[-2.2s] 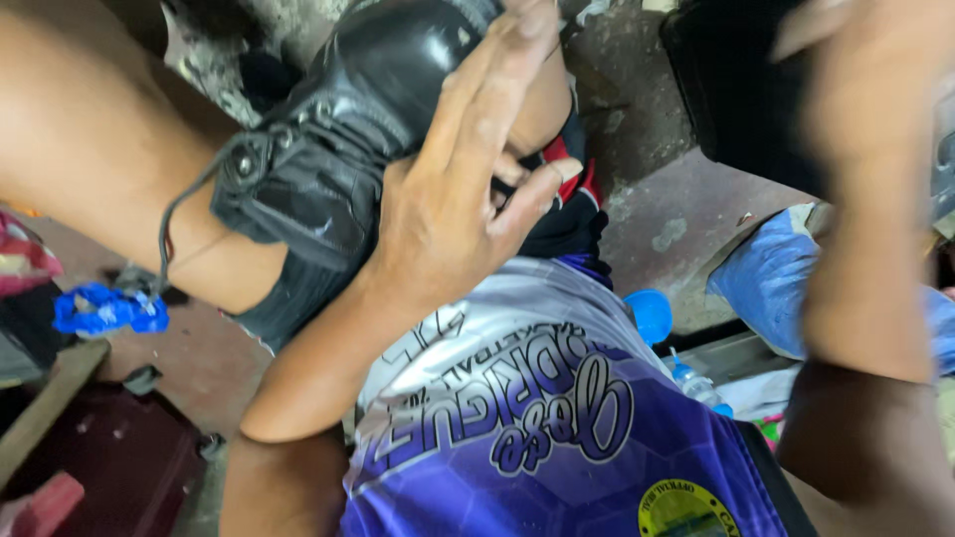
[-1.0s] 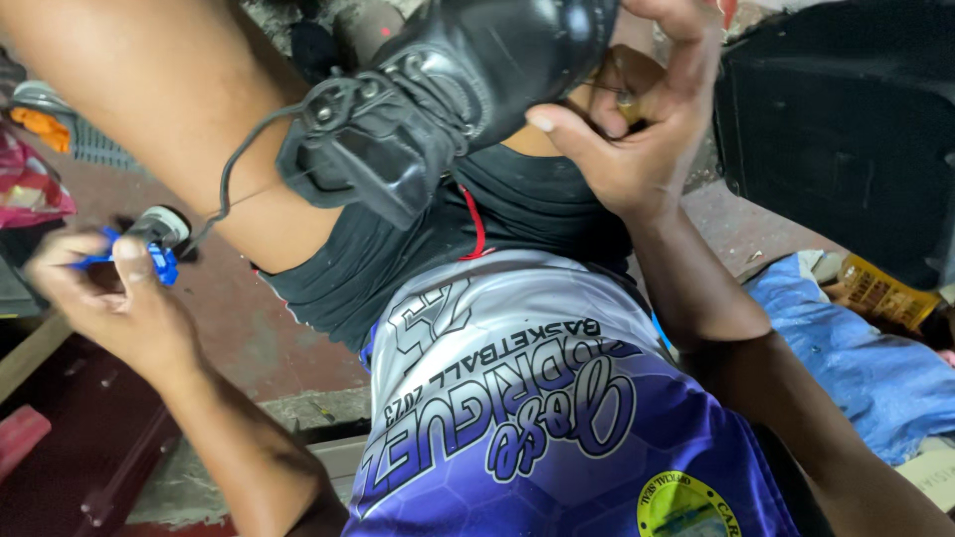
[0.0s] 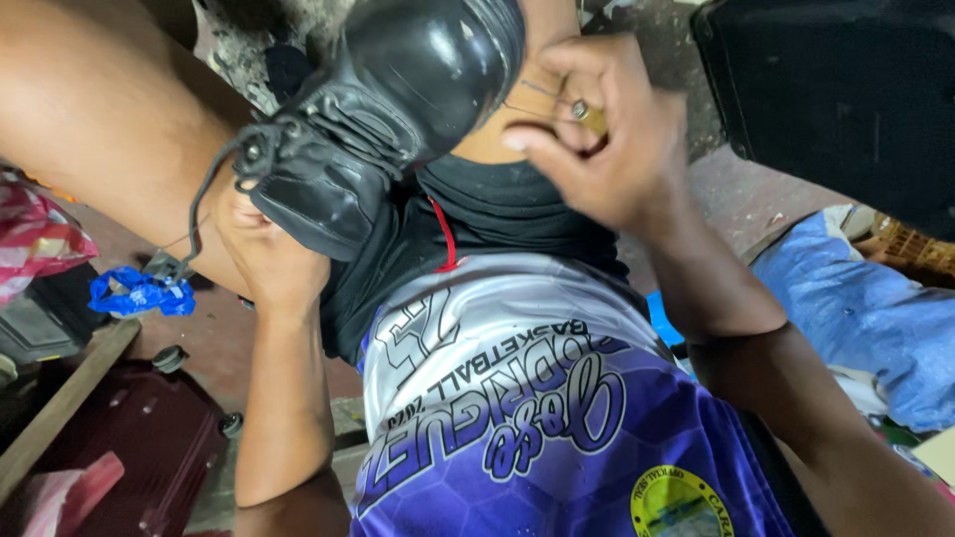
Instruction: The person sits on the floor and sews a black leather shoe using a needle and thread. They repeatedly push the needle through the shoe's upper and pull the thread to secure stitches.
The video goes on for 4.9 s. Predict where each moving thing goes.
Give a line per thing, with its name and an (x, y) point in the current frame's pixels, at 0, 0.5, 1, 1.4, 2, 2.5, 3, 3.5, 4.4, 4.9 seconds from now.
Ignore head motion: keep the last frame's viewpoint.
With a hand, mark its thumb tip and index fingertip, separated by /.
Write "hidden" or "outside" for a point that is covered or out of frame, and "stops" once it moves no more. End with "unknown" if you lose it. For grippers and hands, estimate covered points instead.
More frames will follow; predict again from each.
black leather lace-up shoe: (380, 119) (384, 116) (367, 96) (376, 100) (397, 96) (428, 182) (378, 172) (376, 158) (393, 111) (420, 135)
stitching awl with yellowish handle: (585, 113) (573, 107) (543, 61) (573, 17) outside (546, 36) (519, 81) (496, 119) (498, 87) (492, 99)
thin black sewing thread: (530, 98) (155, 233) (155, 230) (156, 228) (157, 223) (355, 126) (515, 47) (529, 39) stops
left hand: (325, 179)/(323, 179) (344, 198)/(338, 183) (316, 182)/(328, 178) (319, 194)/(333, 201) (287, 97)/(319, 85) (332, 149)/(386, 133) (298, 133)/(377, 113) (268, 131)/(373, 106) outside outside
right hand: (521, 137)/(556, 80) (517, 100)/(546, 96) (455, 26)/(504, 48) outside/(555, 21) outside (468, 20)/(487, 57) (602, 36)/(595, 20) (521, 121)/(492, 91) (538, 91)/(496, 65) (544, 104)/(495, 72)

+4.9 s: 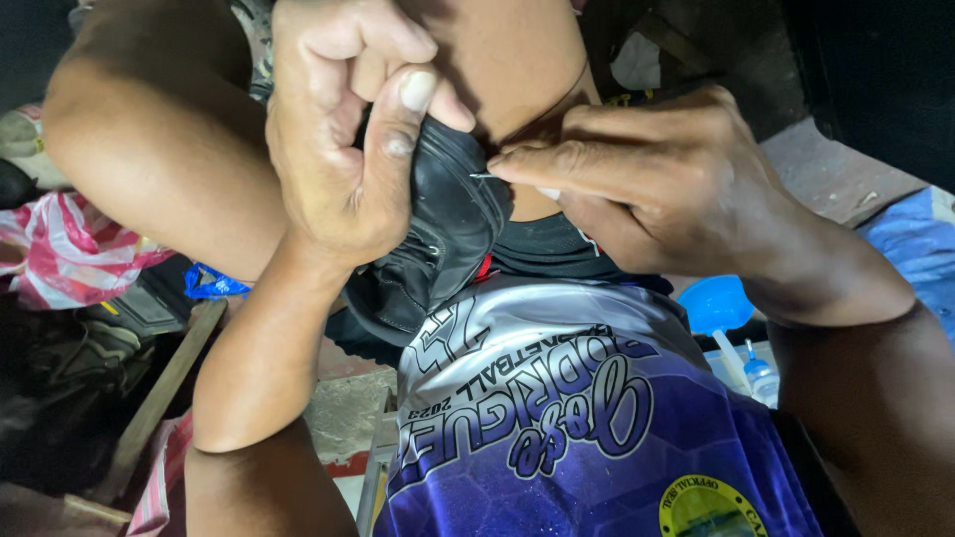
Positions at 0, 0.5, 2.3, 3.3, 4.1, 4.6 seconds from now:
black leather lace-up shoe: (440, 224) (445, 225) (417, 256) (486, 159) (491, 156) (450, 196)
stitching awl with yellowish handle: (507, 179) (502, 174) hidden (668, 85) (677, 92) (652, 141)
thin black sewing thread: (555, 98) hidden hidden (302, 247) (365, 245) (319, 310)
left hand: (411, 68)/(398, 50) (408, 56)/(423, 46) (464, 59)/(476, 18) (370, 329)/(348, 325) (375, 310)/(329, 292) (369, 323)/(381, 312)
right hand: (560, 176)/(508, 159) (560, 168)/(522, 158) (524, 160)/(524, 139) (607, 89)/(623, 84) (616, 100)/(632, 88) (610, 134)/(593, 132)

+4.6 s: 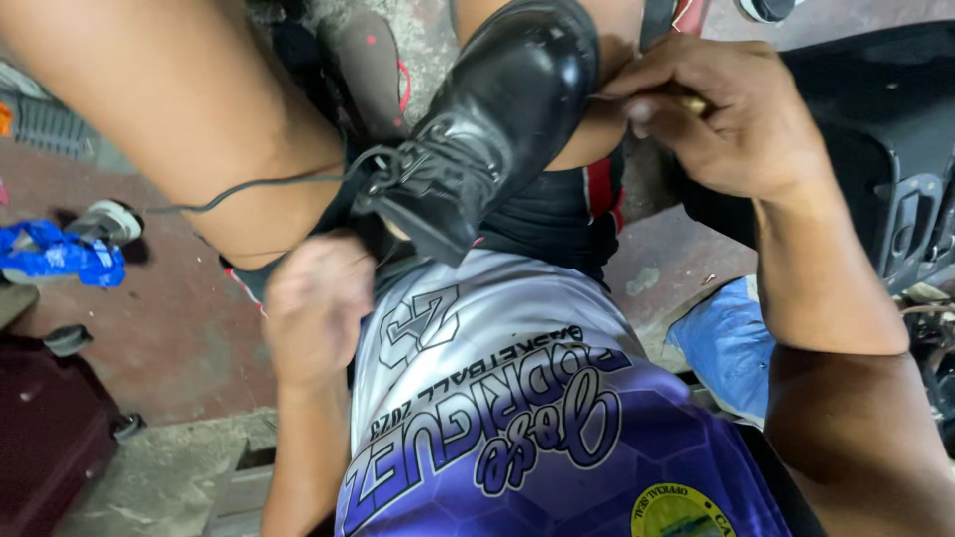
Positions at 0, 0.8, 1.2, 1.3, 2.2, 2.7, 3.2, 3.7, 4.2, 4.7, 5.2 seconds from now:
black leather lace-up shoe: (477, 134) (414, 171) (412, 161) (408, 159) (409, 176) (399, 171) (405, 174) (408, 168) (405, 177) (367, 128) (391, 135)
stitching awl with yellowish handle: (675, 104) (649, 174) (624, 146) (625, 144) (628, 167) (580, 164) (609, 178) (612, 174) (573, 166) (595, 130) (613, 102)
thin black sewing thread: (269, 251) (446, 194) (519, 171) (536, 165) (539, 183) (531, 173) (531, 176) (553, 162) (550, 169) (562, 133) (573, 100)
left hand: (341, 264)/(356, 256) (402, 225)/(412, 184) (395, 212)/(405, 156) (393, 207)/(401, 150) (386, 202)/(399, 153) (381, 199)/(393, 155) (395, 197)/(410, 157) (384, 191)/(398, 155) (387, 188)/(403, 156) (368, 183)/(385, 155) (365, 184)/(381, 160)
right hand: (641, 96)/(628, 92) (590, 165)/(582, 158) (591, 147)/(593, 143) (588, 151)/(590, 145) (580, 165)/(597, 163) (580, 165)/(598, 165) (575, 165)/(589, 171) (583, 163)/(593, 171) (580, 168)/(598, 170) (581, 123)/(597, 96) (580, 129)/(633, 80)

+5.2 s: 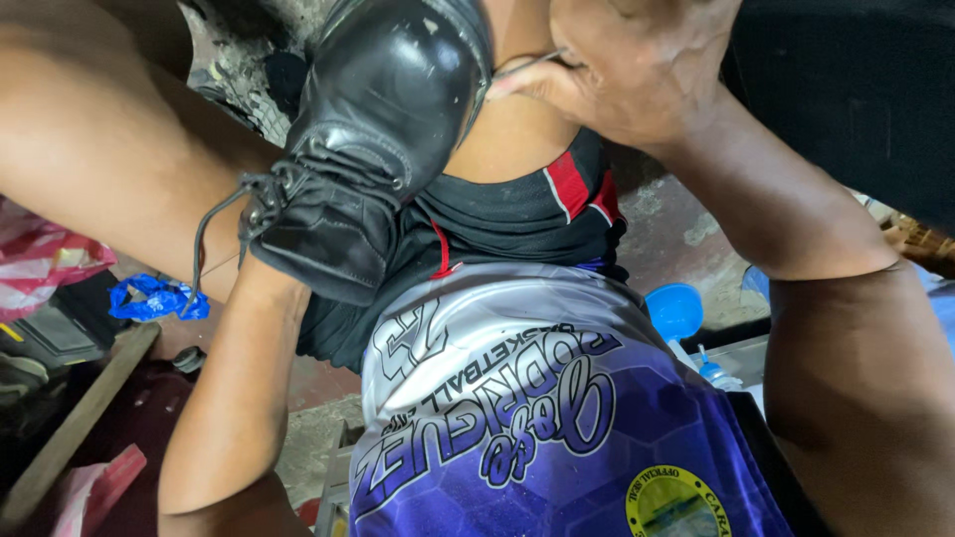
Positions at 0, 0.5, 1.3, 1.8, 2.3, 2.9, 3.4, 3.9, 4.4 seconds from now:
black leather lace-up shoe: (366, 142) (354, 154) (315, 128) (325, 143) (311, 154) (362, 135) (350, 140) (366, 135) (388, 111)
stitching awl with yellowish handle: (560, 57) (636, 53) (592, 108) (628, 43) (610, 64) (589, 90) (573, 71) (559, 55) (557, 86)
thin black sewing thread: (515, 67) (517, 84) (473, 138) (514, 87) (489, 113) (519, 76) (275, 251) (198, 288) (186, 290)
left hand: (344, 200)/(355, 173) (285, 301)/(282, 268) (460, 162)/(438, 60) (515, 166)/(465, 57) (516, 169)/(434, 48) (237, 285)/(225, 262) (279, 259)/(244, 318) (141, 317)/(151, 342) (307, 220)/(298, 241)
right hand: (531, 96)/(577, 25) (590, 96)/(646, 41) (532, 139)/(550, 129) (567, 74)/(570, 70) unknown

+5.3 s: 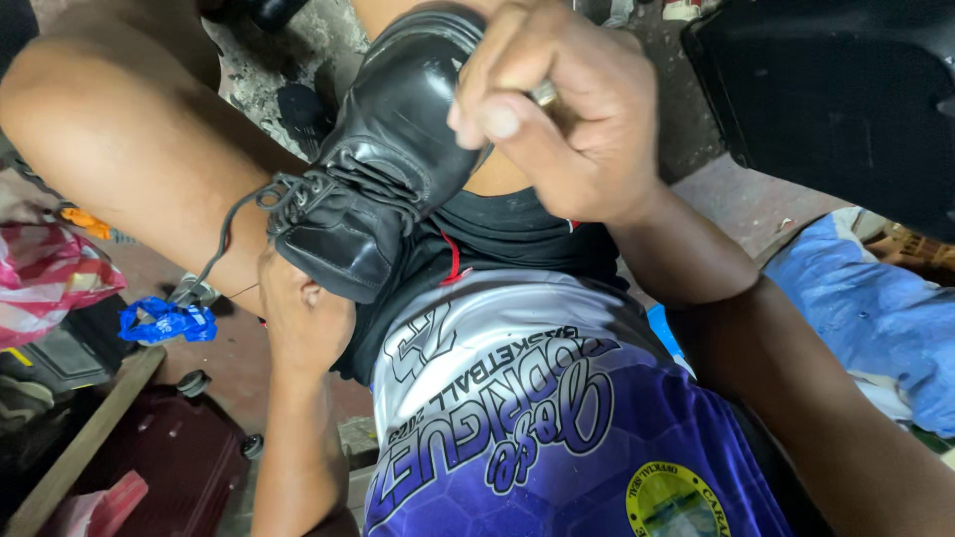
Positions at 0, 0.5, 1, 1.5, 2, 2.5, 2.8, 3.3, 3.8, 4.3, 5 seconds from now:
black leather lace-up shoe: (388, 157) (371, 149) (452, 102) (432, 123) (397, 150) (418, 159) (396, 161) (404, 169) (406, 177) (398, 191) (394, 143)
stitching awl with yellowish handle: (546, 94) (526, 30) (580, 10) (562, 14) (638, 30) (589, 118) (540, 109) (511, 89) (493, 98) (484, 90) (545, 64)
thin black sewing thread: (239, 292) (389, 157) outside outside (532, 48) (529, 47) (528, 47) (528, 47) (528, 47) hidden hidden
left hand: (350, 254)/(358, 251) (299, 273)/(291, 264) (508, 124)/outside (394, 188)/(353, 131) (109, 273)/(116, 237) outside outside outside outside (425, 19)/outside (279, 107)/(230, 40)
right hand: (474, 115)/(513, 107) (477, 31)/(497, 66) outside/(540, 64) outside/(532, 62) outside (559, 110)/(539, 84) (543, 110)/(510, 75) (560, 107)/(515, 77) (544, 100)/(502, 87) (523, 95)/(484, 78) (493, 76)/(506, 60)

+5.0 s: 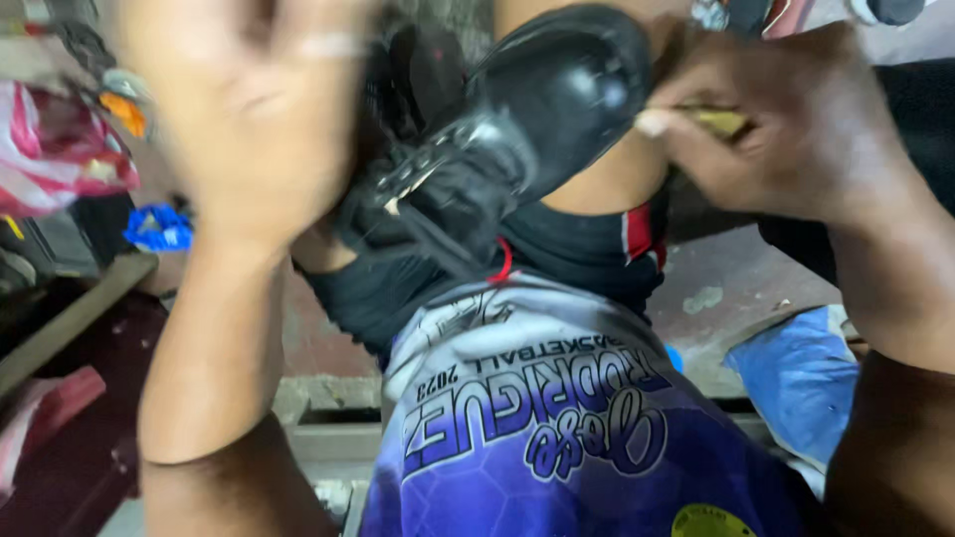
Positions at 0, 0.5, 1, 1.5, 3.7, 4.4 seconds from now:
black leather lace-up shoe: (500, 142) (556, 108) (555, 110) (522, 128) (541, 103) (459, 158)
stitching awl with yellowish handle: (709, 119) (751, 92) (742, 110) (734, 128) hidden (687, 117)
thin black sewing thread: hidden hidden (418, 206) (403, 196) hidden (641, 117)
left hand: (465, 96)/(438, 15) (248, 280)/(243, 283) (380, 243)/(367, 222) (330, 269)/(349, 258) (507, 181)/(519, 158) (444, 197)/(458, 185)
right hand: (647, 114)/(669, 103) (692, 85)/(713, 88) (692, 102)/(708, 101) (693, 123)/(702, 117) unknown

